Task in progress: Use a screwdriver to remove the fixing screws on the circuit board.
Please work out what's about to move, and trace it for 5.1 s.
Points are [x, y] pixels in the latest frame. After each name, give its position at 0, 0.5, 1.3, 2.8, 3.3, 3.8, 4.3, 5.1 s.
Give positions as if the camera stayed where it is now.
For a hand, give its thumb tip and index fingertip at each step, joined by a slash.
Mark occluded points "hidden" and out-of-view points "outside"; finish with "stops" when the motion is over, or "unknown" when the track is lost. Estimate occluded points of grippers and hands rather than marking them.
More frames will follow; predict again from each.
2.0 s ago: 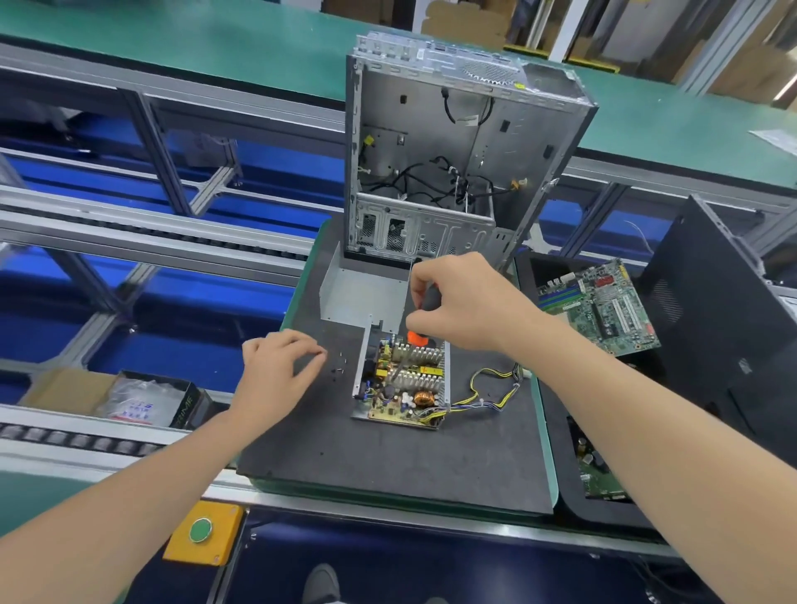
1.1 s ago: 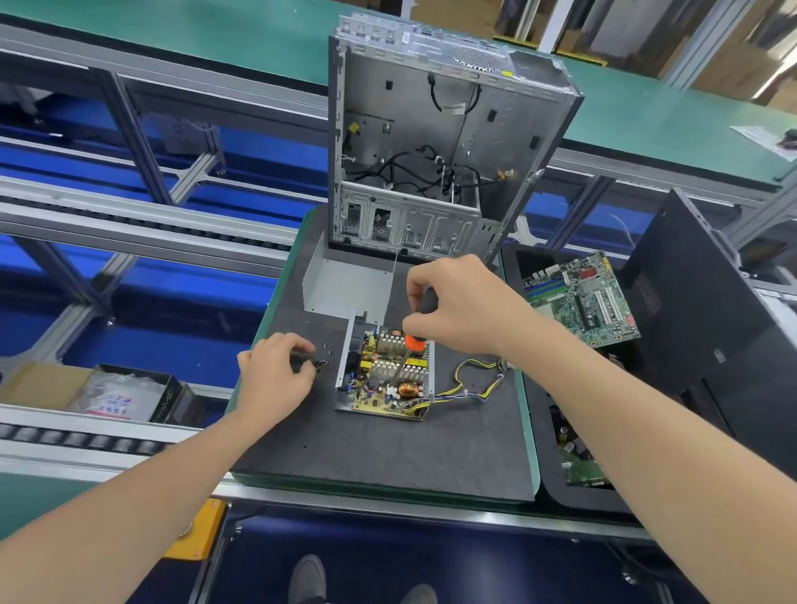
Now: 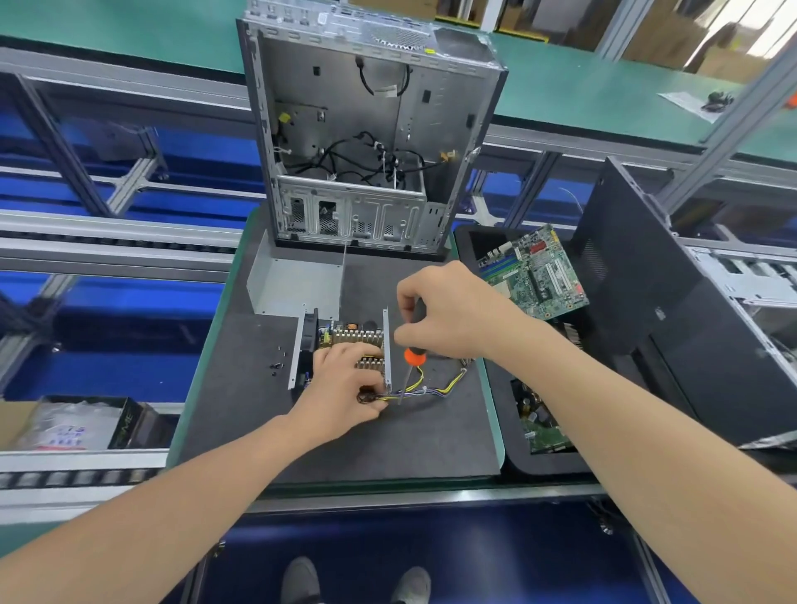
orange and black screwdriver: [416, 346] [431, 354] [462, 391] [372, 332] [395, 319] [417, 298] [409, 324] [381, 329]
open power supply with circuit board and wires: [342, 356] [340, 358] [344, 366] [334, 374] [339, 369] [345, 358] [352, 355] [346, 358]
left hand: [386, 406]/[379, 399] [394, 411]/[370, 390] [415, 398]/[413, 399] [364, 373]/[347, 340] [371, 386]/[386, 351] [383, 384]/[394, 339] [380, 355]/[392, 325] [381, 366]/[377, 325]
right hand: [404, 330]/[417, 325] [425, 347]/[430, 332] [442, 414]/[428, 394] [363, 335]/[340, 333] [398, 329]/[391, 317] [403, 304]/[415, 289] [391, 296]/[404, 290] [366, 315]/[376, 312]

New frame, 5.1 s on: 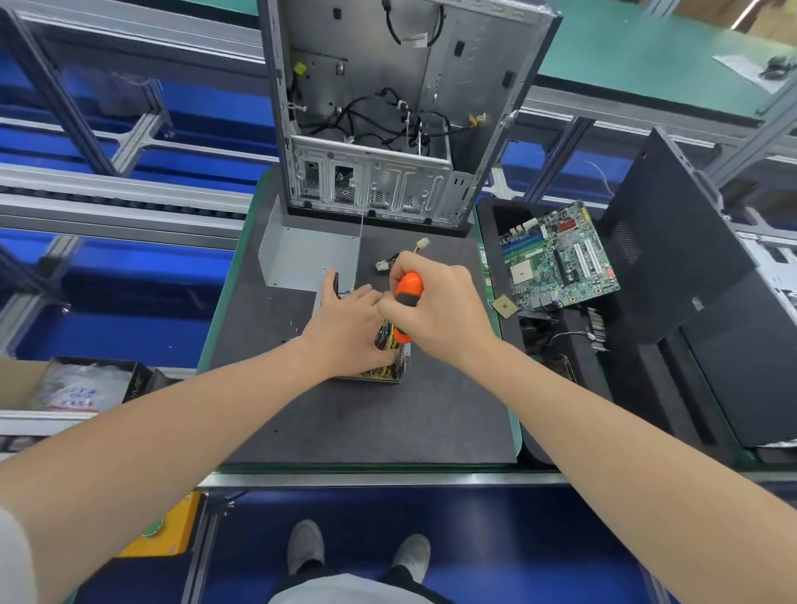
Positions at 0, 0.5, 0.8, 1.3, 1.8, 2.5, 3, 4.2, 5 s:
orange and black screwdriver: [405, 311] [409, 319] [407, 324] [410, 319] [413, 326] [415, 324] [411, 329] [409, 332] [407, 316]
left hand: [399, 347]/[395, 303] [400, 352]/[393, 310] [395, 348]/[389, 317] [400, 350]/[395, 307] [398, 353]/[388, 319] [387, 352]/[405, 331] [403, 360]/[393, 343] [404, 352]/[416, 342] [423, 341]/[423, 349]
right hand: [389, 294]/[401, 292] [391, 301]/[404, 304] [388, 315]/[399, 308] [391, 305]/[402, 303] [395, 314]/[406, 309] [397, 313]/[409, 309] [392, 323]/[402, 315] [403, 318]/[421, 317] [394, 304]/[401, 302]

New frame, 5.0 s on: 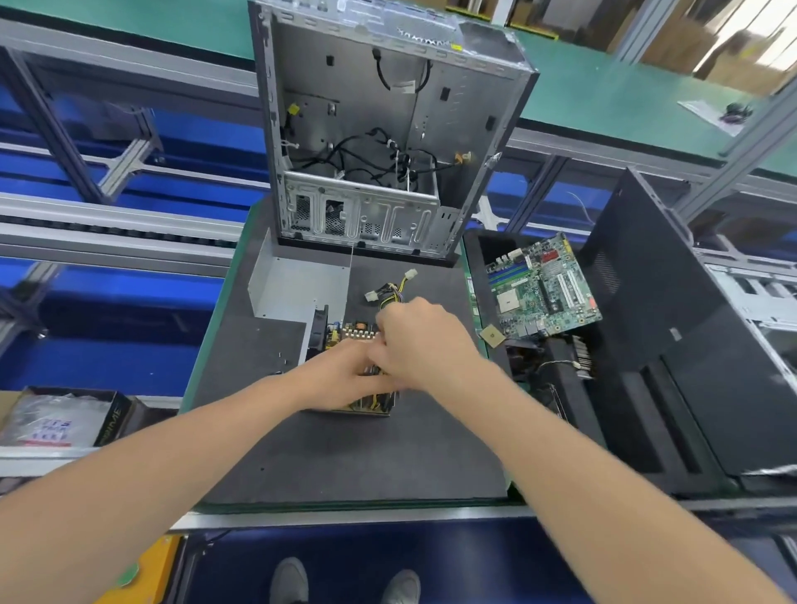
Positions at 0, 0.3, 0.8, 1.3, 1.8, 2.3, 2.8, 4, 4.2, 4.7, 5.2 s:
orange and black screwdriver: [397, 351] [396, 345] [391, 354] hidden hidden hidden [396, 350] [383, 358] [394, 352] [396, 356] hidden
left hand: [412, 377]/[412, 383] [411, 377]/[415, 384] [407, 383]/[416, 396] [411, 381]/[420, 393] [401, 379]/[406, 392] [412, 377]/[419, 387] [408, 379]/[416, 397] [411, 384]/[417, 390] [412, 380]/[419, 398] [411, 382]/[418, 398] [408, 380]/[419, 391]
right hand: [384, 339]/[391, 337] [388, 356]/[395, 346] [391, 363]/[402, 356] [380, 351]/[390, 352] [385, 329]/[391, 331] [382, 336]/[402, 335] [392, 358]/[399, 354] [380, 367]/[388, 358] [389, 363]/[395, 356] [394, 366]/[402, 361] [384, 331]/[391, 329]

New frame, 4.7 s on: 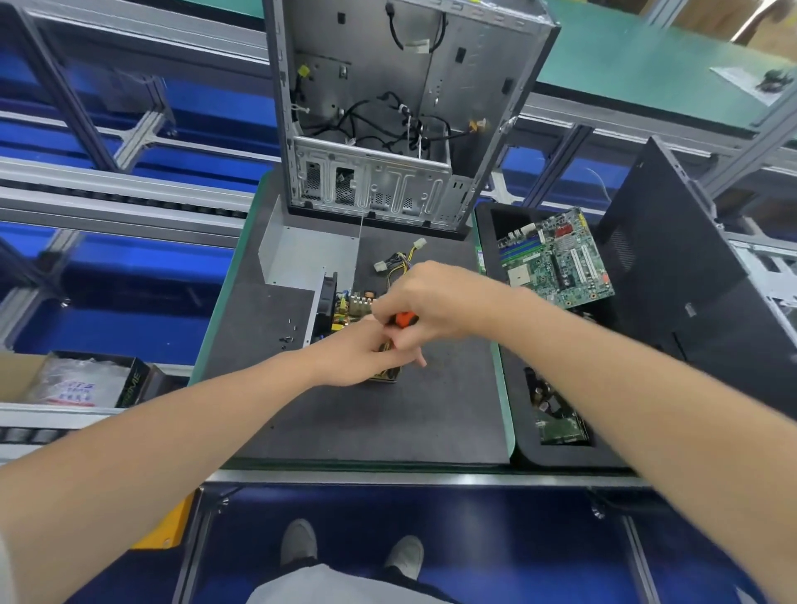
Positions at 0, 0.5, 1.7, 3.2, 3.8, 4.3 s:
left hand: [417, 347]/[424, 364] [415, 345]/[425, 355] [419, 350]/[422, 366] [410, 340]/[410, 345] stops
right hand: [401, 330]/[408, 325] [392, 296]/[398, 294] [399, 330]/[400, 311] [394, 332]/[389, 309] [401, 330]/[389, 310] [392, 312]/[411, 300]

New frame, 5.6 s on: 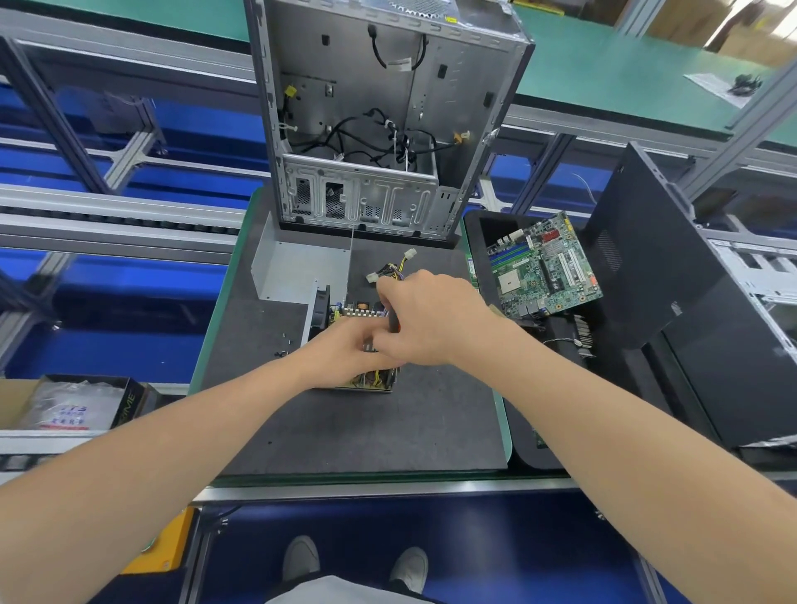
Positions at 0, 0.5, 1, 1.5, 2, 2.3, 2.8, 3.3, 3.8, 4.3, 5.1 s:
orange and black screwdriver: [392, 321] [395, 341] [403, 316] [403, 300] [372, 298] [364, 308] [373, 306] [389, 310] [423, 313] [423, 311] [421, 278]
open power supply with circuit board and wires: [351, 345] [352, 347] [355, 346] [351, 347] [351, 347] [351, 347] [351, 347] [357, 347] [381, 351] [384, 352] [387, 357]
left hand: [404, 353]/[396, 354] [353, 360]/[394, 332] [378, 380]/[372, 364] [373, 358]/[367, 356] [271, 343]/[275, 339] [274, 361]/[274, 356] [274, 340]/[275, 339] [315, 344]/[309, 300] [346, 369]/[345, 317] [383, 389]/[341, 356] [404, 253]/[430, 266]
right hand: [379, 326]/[394, 303] [384, 319]/[395, 309] [394, 288]/[407, 285] [398, 268]/[412, 265] [370, 266]/[381, 266] [358, 275]/[371, 275] [371, 274]/[385, 273] [383, 277]/[398, 279] [417, 283]/[431, 284] [411, 285]/[428, 275] [442, 273]/[456, 281]

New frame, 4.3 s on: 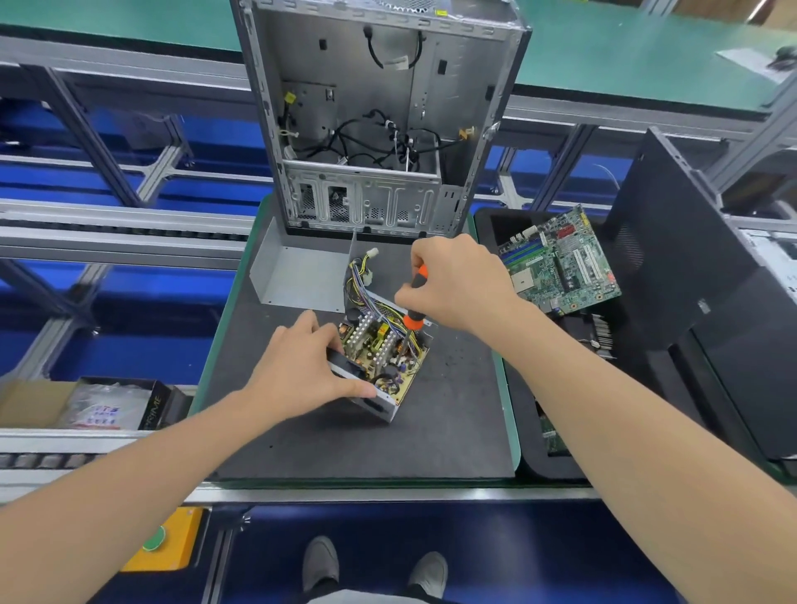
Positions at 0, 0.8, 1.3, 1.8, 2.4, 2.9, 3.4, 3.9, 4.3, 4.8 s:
orange and black screwdriver: [416, 314] [414, 280] [407, 296] [393, 331] [390, 334] [390, 333] [391, 334] [390, 335] [391, 335] [369, 306]
left hand: [378, 394]/[338, 360] [398, 255]/[425, 268] [417, 314]/[411, 318] [418, 372]/[396, 352] [401, 353]/[394, 348] [404, 354]/[396, 349] [405, 355]/[396, 349] [405, 354]/[396, 348] [405, 355]/[396, 348] [387, 274]/[400, 287]
right hand: [403, 288]/[420, 277] [433, 274]/[448, 283] [431, 363]/[429, 361] [409, 392]/[415, 392] [411, 390]/[418, 393] [412, 391]/[422, 395] [410, 387]/[416, 390] [409, 388]/[414, 391] [418, 377]/[426, 372] [392, 343]/[392, 338]

